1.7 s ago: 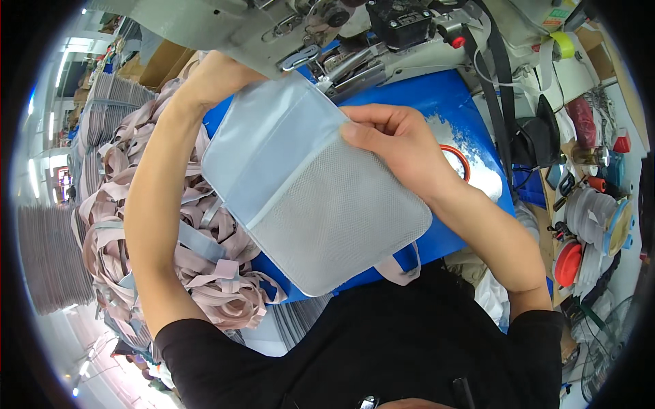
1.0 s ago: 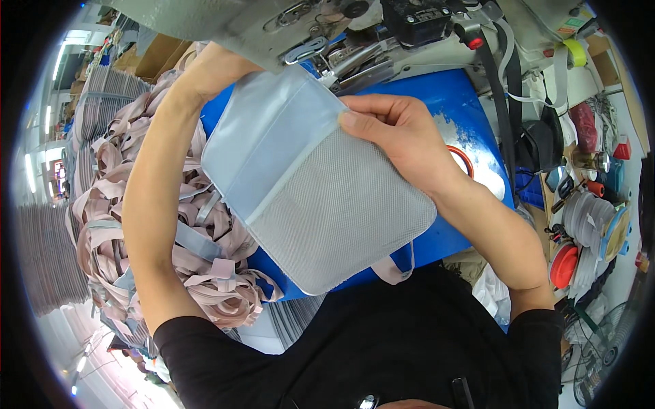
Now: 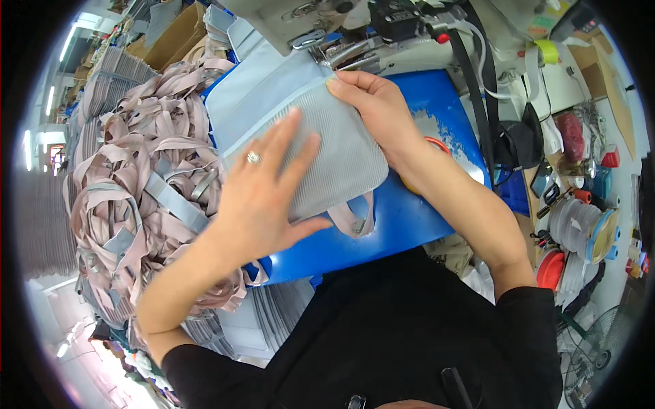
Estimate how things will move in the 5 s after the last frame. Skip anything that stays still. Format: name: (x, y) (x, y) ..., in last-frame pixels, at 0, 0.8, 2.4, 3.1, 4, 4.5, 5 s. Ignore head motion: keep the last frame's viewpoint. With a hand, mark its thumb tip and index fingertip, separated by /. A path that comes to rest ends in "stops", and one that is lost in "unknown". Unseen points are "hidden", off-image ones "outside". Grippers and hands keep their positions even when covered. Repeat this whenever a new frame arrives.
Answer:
gray mesh-pocket panel with pink back: (295, 128) (282, 117) (284, 132) (286, 127) (284, 85) (280, 85) (263, 74)
pink zipper strip loop: (353, 220) (360, 170) (350, 155) (363, 163) (346, 136) (344, 138) (332, 122)
left hand: (305, 203)/(321, 138) (250, 179)/(295, 131) (326, 105)/(328, 77) (267, 197)/(309, 151) (238, 128)/(302, 88) (243, 125)/(300, 98) (246, 110)/(295, 75)
right hand: (331, 85)/(327, 84) (358, 159)/(343, 147) (327, 103)/(315, 100) (364, 159)/(352, 141) (335, 119)/(322, 101) (336, 118)/(322, 98) (325, 96)/(315, 86)

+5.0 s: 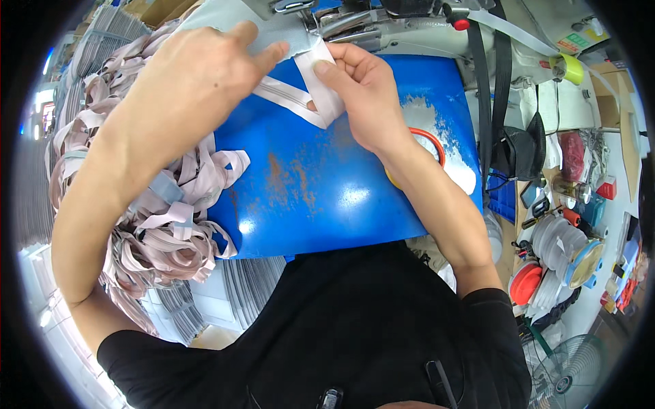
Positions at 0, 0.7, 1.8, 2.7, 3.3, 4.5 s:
gray mesh-pocket panel with pink back: (246, 36) (273, 135) (271, 68) (240, 78) (276, 93) (283, 95)
pink zipper strip loop: (317, 97) (330, 161) (319, 146) (338, 140) (337, 133) (327, 116)
left hand: (222, 74)/(284, 39) (325, 79)/(323, 58) (242, 129)/(309, 88) (299, 79)/(311, 52) (303, 151)/(307, 112) (304, 137)/(313, 111)
right hand: (316, 66)/(308, 54) (318, 68)/(310, 56) (327, 93)/(315, 72) (320, 62)/(311, 54) (353, 145)/(337, 125) (327, 69)/(342, 31)

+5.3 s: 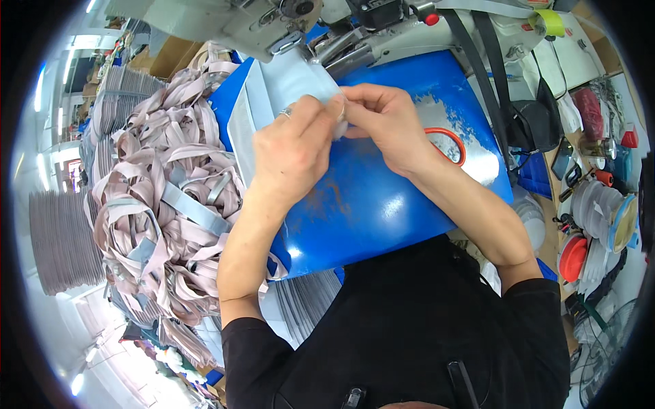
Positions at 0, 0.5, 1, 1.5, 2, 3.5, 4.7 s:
gray mesh-pocket panel with pink back: (278, 102) (274, 89) (277, 135) (271, 146) (288, 150) (314, 143) (274, 140)
pink zipper strip loop: (341, 121) (317, 107) (317, 113) (317, 102) hidden hidden hidden
left hand: (330, 124)/(342, 100) (285, 114)/(288, 73) (276, 107)/(305, 83) (286, 101)/(304, 72) (310, 97)/(306, 85) (273, 165)/(252, 142) (214, 149)/(196, 120)
right hand: (340, 106)/(330, 98) (313, 79)/(316, 74) (323, 95)/(321, 85) (318, 82)/(320, 82) (320, 78)/(320, 81) (337, 68)/(323, 81) (350, 114)/(331, 101)

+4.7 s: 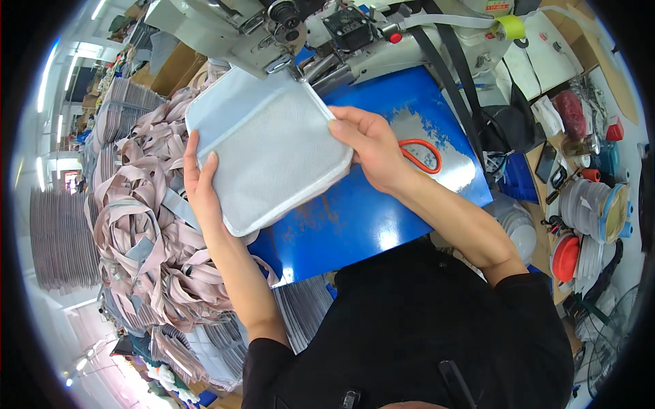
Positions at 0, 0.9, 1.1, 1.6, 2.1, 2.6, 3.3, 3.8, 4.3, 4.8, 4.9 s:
gray mesh-pocket panel with pink back: (268, 148) (256, 109) (254, 117) (253, 162) (259, 161) (334, 224) (339, 214) (341, 220) (327, 246) (330, 251) (330, 251)
red and yellow scissors: (414, 155) (414, 155) (414, 155) (414, 155) (357, 144) (412, 137) (405, 151) stops
plain light blue fabric panel: hidden hidden hidden hidden hidden hidden hidden (247, 336) (258, 333) (297, 360) (288, 363)
left hand: (215, 155)/(199, 130) (213, 125)/(217, 112) (225, 147)/(214, 136) (233, 192)/(222, 181) (234, 189)/(229, 178) (331, 277)/(327, 246) (348, 205)/(308, 168) (327, 258)/(309, 243) (273, 327)/(259, 315) (306, 350)/(302, 334) (292, 336)/(290, 322)

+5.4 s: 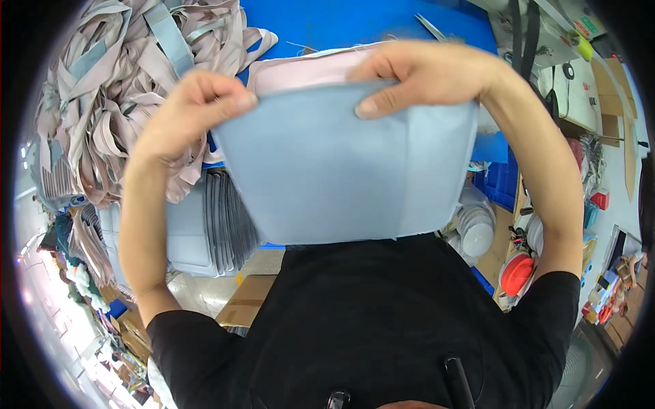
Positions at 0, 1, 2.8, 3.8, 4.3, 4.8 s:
gray mesh-pocket panel with pink back: (317, 72) (319, 55) hidden hidden hidden hidden
plain light blue fabric panel: (343, 164) (301, 55) outside outside outside outside
left hand: (247, 101)/(244, 117) (257, 84)/(247, 78) outside outside outside outside
right hand: (356, 114)/(361, 115) (387, 75)/(392, 67) outside/(390, 3) outside outside outside

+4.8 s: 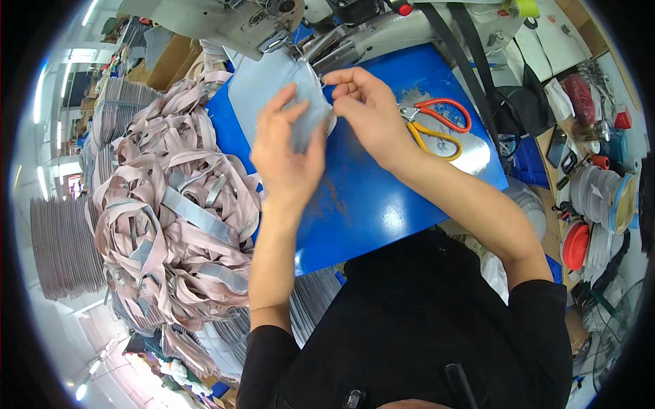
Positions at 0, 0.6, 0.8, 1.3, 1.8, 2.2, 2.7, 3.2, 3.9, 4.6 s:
gray mesh-pocket panel with pink back: hidden hidden hidden (266, 133) (279, 131) (278, 124) (291, 139) (281, 146) (323, 153) (346, 132)
plain light blue fabric panel: (278, 107) (267, 109) (252, 110) (229, 96) (239, 88) (234, 100) (238, 93) (268, 82) (257, 114) (280, 128)
left hand: (317, 121)/(303, 105) (312, 110)/(312, 107) (298, 88)/(301, 83) (256, 106)/(258, 96) (238, 87)/(254, 76) (271, 158)/(278, 144) (293, 132)/(285, 112) (214, 105)/(267, 72) (291, 123)/(293, 92) (330, 160)/(340, 127)
right hand: (331, 100)/(330, 87) (319, 102)/(315, 99) (308, 81)/(305, 80) (291, 79)/(293, 79) (295, 76)/(295, 81) (293, 78)/(293, 84) (306, 91)/(306, 83) (312, 90)/(308, 83) (321, 102)/(314, 88) (347, 132)/(340, 122)

